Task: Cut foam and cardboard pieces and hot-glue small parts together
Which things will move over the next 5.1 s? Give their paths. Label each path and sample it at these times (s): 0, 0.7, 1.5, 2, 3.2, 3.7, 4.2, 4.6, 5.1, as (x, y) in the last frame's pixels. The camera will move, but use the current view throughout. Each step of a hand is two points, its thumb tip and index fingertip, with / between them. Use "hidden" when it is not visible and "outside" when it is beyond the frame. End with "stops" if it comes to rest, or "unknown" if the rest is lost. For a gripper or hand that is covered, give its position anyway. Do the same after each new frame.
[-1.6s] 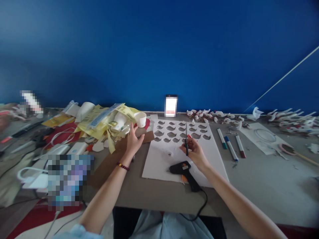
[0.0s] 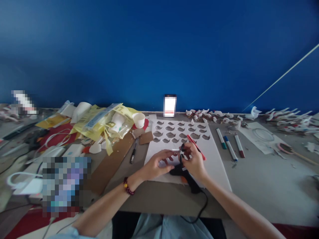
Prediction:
small white foam piece: (175, 153) (174, 154) (173, 157) (173, 157) (174, 157) (173, 157) (171, 154) (174, 161) (173, 162)
left hand: (173, 167)/(178, 154) (172, 159)/(173, 156) (171, 158)/(168, 158) (170, 158)/(168, 158) (170, 158)/(167, 161) (169, 157)/(171, 157) (171, 157)/(170, 152) (171, 157)/(165, 152) (172, 159)/(167, 151)
right hand: (182, 156)/(182, 150) (175, 156)/(179, 152) (171, 161)/(179, 155) (171, 161)/(178, 156) (173, 162)/(177, 156) (173, 161)/(178, 156) (171, 158)/(179, 154) (175, 161)/(178, 155) (177, 163)/(176, 155)

